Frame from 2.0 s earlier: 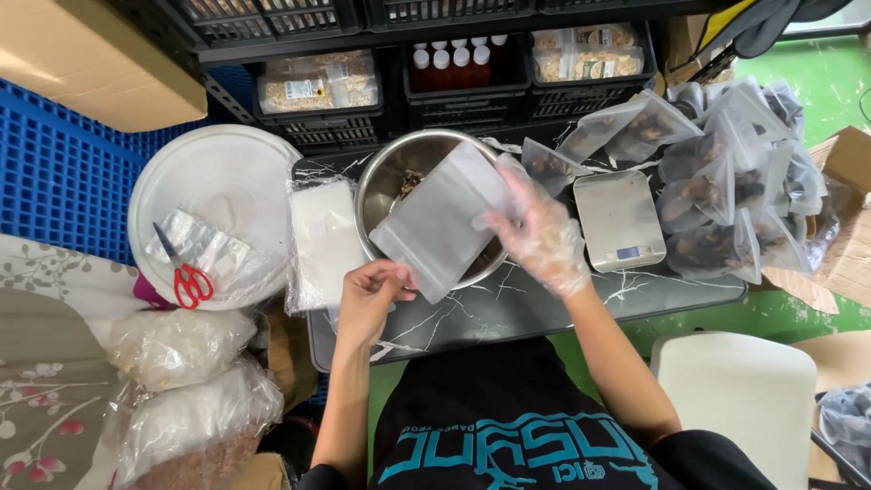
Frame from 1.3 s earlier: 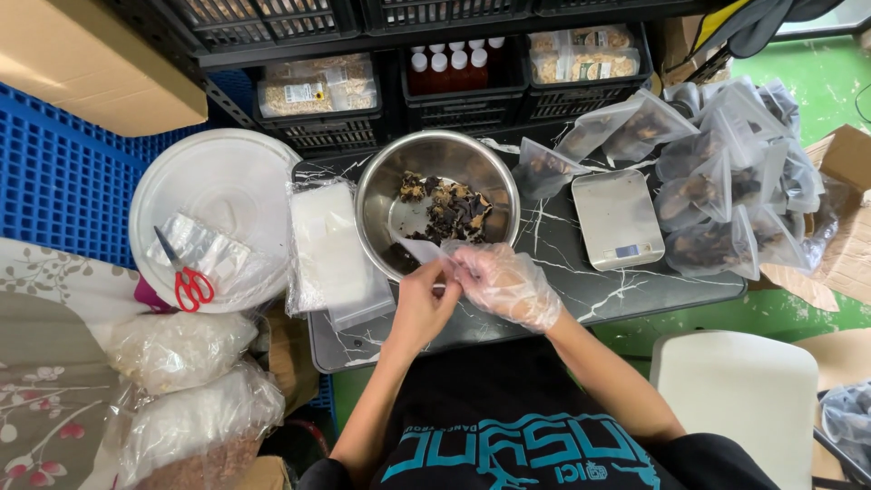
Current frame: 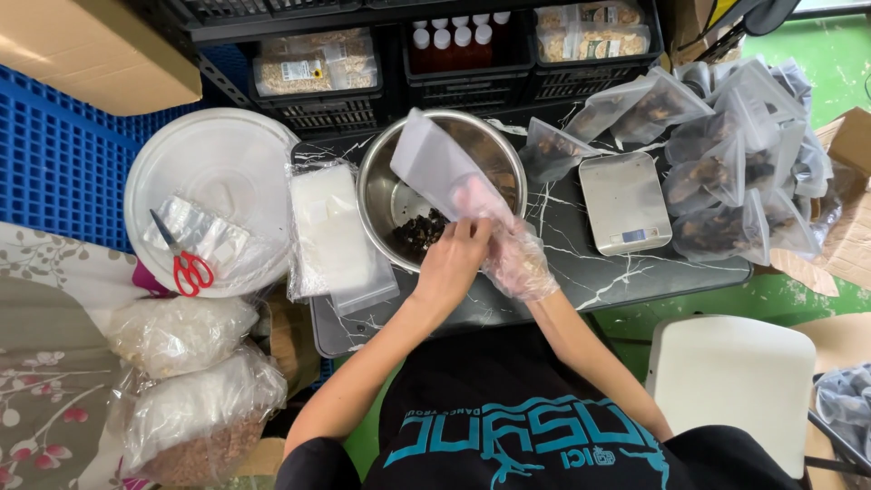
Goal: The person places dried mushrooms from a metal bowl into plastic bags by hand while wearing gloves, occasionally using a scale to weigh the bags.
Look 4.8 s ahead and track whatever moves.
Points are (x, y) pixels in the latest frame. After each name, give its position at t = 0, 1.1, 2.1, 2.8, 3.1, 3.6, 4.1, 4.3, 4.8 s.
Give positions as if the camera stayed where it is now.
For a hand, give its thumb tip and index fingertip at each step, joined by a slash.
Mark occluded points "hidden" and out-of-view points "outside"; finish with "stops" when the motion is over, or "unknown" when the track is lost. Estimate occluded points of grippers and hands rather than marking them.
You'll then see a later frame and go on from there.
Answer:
frosted plastic zip pouch: (446, 171) (454, 186) (367, 236) (358, 243) (386, 244) (420, 224) (372, 247) (377, 255) (343, 251)
clump of dried mushrooms: hidden hidden hidden (426, 205) (432, 210) (430, 210) (408, 283) (406, 288) hidden
left hand: (474, 239)/(476, 237) (405, 167)/(405, 168) (443, 256)/(467, 187) (389, 260)/(328, 201) (434, 253)/(396, 189) (466, 253)/(414, 174) (328, 263)/(341, 150) (290, 242)/(375, 156) (337, 266)/(320, 186)
right hand: (475, 234)/(470, 217) (492, 212)/(492, 203) (422, 222)/(410, 196) (423, 218)/(422, 201) (438, 210)/(433, 189) (438, 221)/(423, 188) (449, 142)/(438, 139) (428, 164)/(411, 155) (419, 180)/(429, 174)

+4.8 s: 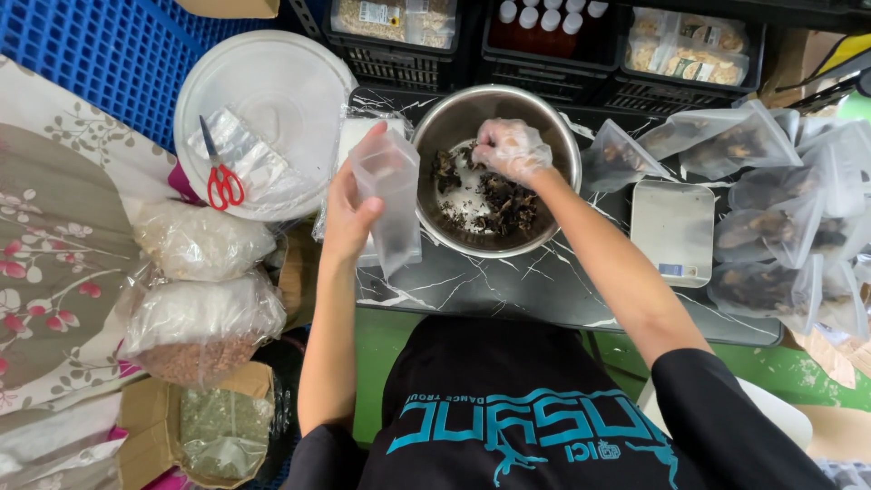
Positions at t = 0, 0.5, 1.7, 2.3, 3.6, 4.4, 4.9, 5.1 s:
frosted plastic zip pouch: (389, 197) (453, 170) (470, 245) (471, 250) (410, 244) (408, 207) (429, 190) (444, 166)
left hand: (383, 209)/(382, 127) (485, 204)/(440, 124) (450, 153)/(517, 164) (444, 164)/(517, 175) (402, 165)/(469, 201) (454, 219)/(452, 155) (483, 187)/(511, 172) (499, 223)/(516, 197)
right hand: (473, 151)/(483, 149) (496, 120)/(507, 124) (461, 227)/(425, 167) (465, 178)/(445, 128) (438, 182)/(432, 174) (490, 187)/(466, 164) (487, 195)/(474, 175) (485, 194)/(478, 174)

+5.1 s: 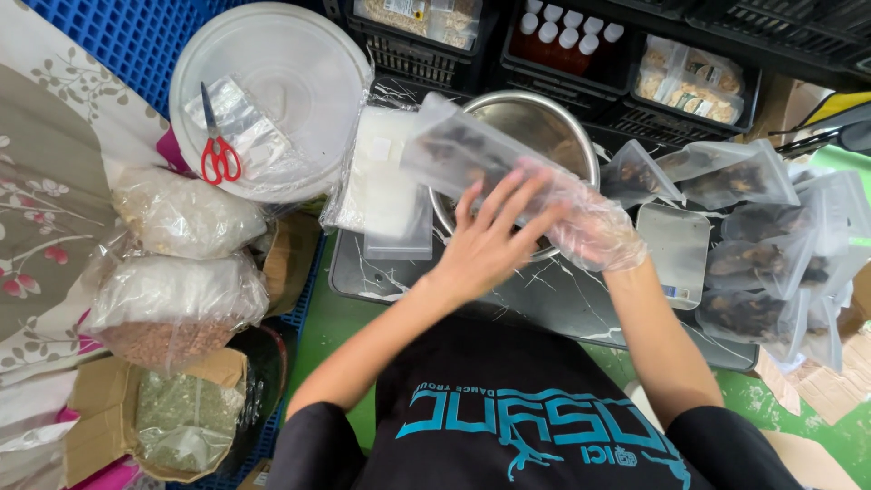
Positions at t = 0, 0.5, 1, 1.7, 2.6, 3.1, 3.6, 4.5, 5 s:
frosted plastic zip pouch: (487, 163) (491, 172) (507, 169) (511, 167) (503, 160) (487, 163) (450, 147) (453, 221) (483, 241)
left hand: (531, 227)/(564, 202) (535, 175)/(503, 163) (535, 171)/(511, 164) (546, 183)/(524, 162) (540, 170)/(520, 149) (461, 148)/(484, 153) (396, 125)/(448, 123) (480, 267)/(440, 184) (520, 283)/(463, 198)
right hand: (525, 197)/(521, 176) (525, 225)/(536, 207) (564, 198)/(563, 172) (550, 217)/(549, 186) (526, 205)/(526, 183) (518, 205)/(510, 168) (513, 147)/(491, 134) (510, 133)/(494, 133) (457, 179)/(437, 167)

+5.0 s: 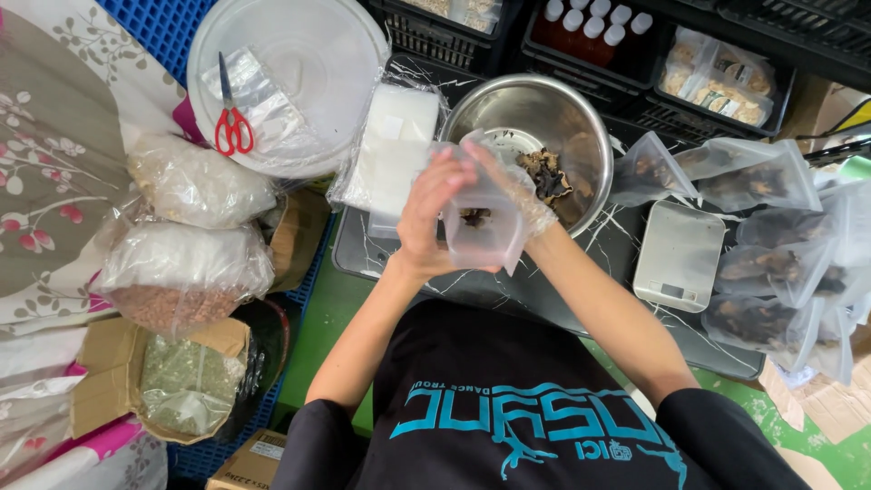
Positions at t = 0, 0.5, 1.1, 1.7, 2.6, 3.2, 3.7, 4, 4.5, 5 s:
frosted plastic zip pouch: (479, 220) (407, 213) (424, 195) (377, 160) (354, 109) (374, 158) (373, 146) (403, 141) (406, 130) (411, 119)
clump of dried mushrooms: hidden (473, 142) (487, 179) hidden hidden hidden hidden hidden hidden hidden
left hand: (514, 267)/(461, 175) (465, 254)/(367, 180) (483, 223)/(385, 165) (413, 189)/(362, 183) (472, 180)/(377, 170) (386, 184)/(404, 87) (433, 181)/(383, 85) (482, 207)/(465, 149) (424, 144)/(425, 132) (427, 129)/(422, 124)
right hand: (460, 159)/(441, 146) (466, 153)/(474, 145) (487, 205)/(514, 188) (395, 185)/(399, 170) (417, 139)/(405, 127) (450, 155)/(439, 178) (413, 161)/(484, 87) (436, 168)/(467, 123) (479, 156)/(470, 142) (460, 177)/(420, 163)

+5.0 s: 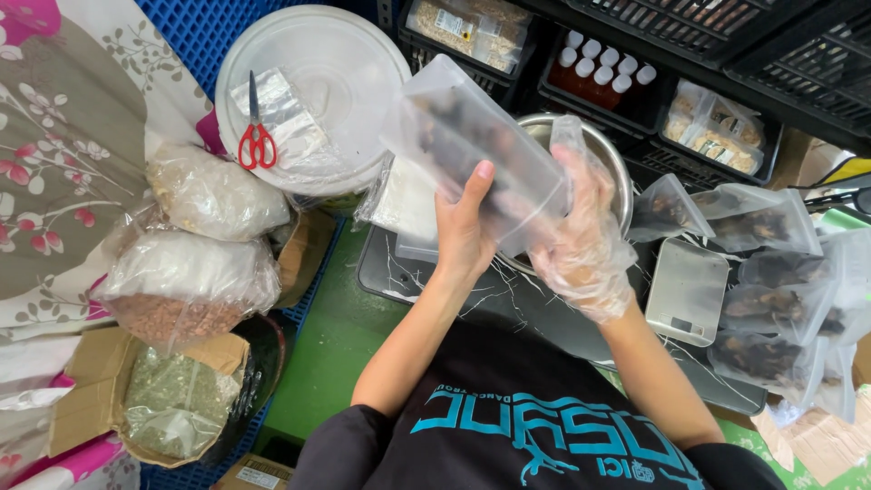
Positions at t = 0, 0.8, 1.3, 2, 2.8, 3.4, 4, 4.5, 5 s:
frosted plastic zip pouch: (476, 150) (501, 159) (489, 171) (482, 169) (484, 164) (496, 172) (499, 173) (486, 163) (468, 160)
left hand: (489, 159)/(478, 154) (528, 177)/(513, 157) (492, 167)/(487, 156) (504, 169)/(481, 161) (505, 172)/(486, 160) (526, 178)/(506, 167) (532, 180)/(509, 169) (518, 174)/(499, 163) (476, 147)/(480, 149)
right hand: (522, 206)/(492, 190) (519, 189)/(530, 164) (543, 179)/(548, 181) (521, 188)/(527, 180) (511, 183)/(535, 172) (530, 176)/(564, 154) (527, 179)/(571, 154) (538, 181)/(560, 138) (526, 185)/(514, 158)

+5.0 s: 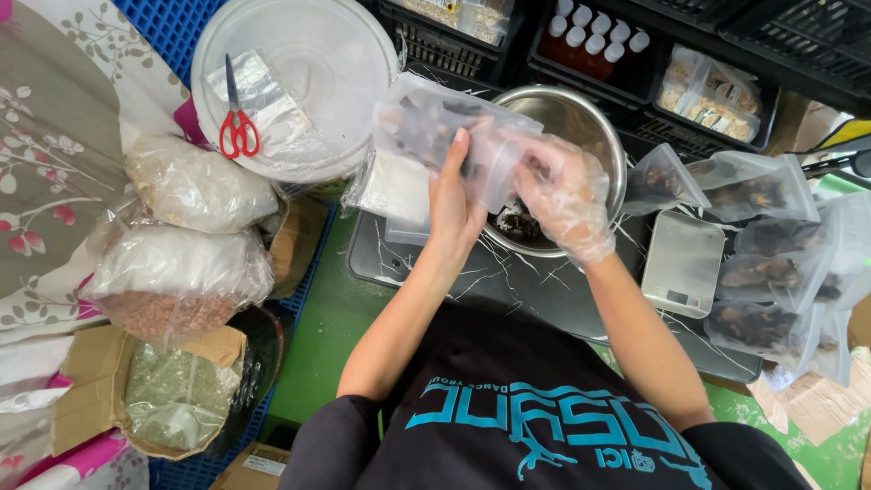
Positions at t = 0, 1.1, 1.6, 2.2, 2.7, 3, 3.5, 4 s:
frosted plastic zip pouch: (456, 139) (450, 162) (468, 162) (488, 158) (549, 115) (782, 179) (808, 234) (787, 252)
clump of dried mushrooms: hidden (492, 200) (543, 187) (518, 168) hidden hidden hidden hidden
left hand: (463, 125)/(468, 127) (423, 133)/(448, 146) (446, 134)/(460, 150) (470, 129)/(480, 144) (456, 113)/(524, 148) (552, 212)/(583, 233) (662, 288)/(667, 298) (644, 289)/(646, 292)
right hand: (516, 164)/(504, 135) (499, 205)/(483, 188) (535, 199)/(533, 175) (528, 202)/(515, 155) (563, 130)/(568, 134) (832, 180)/(833, 194) (817, 238)/(816, 247) (839, 271)/(848, 268)

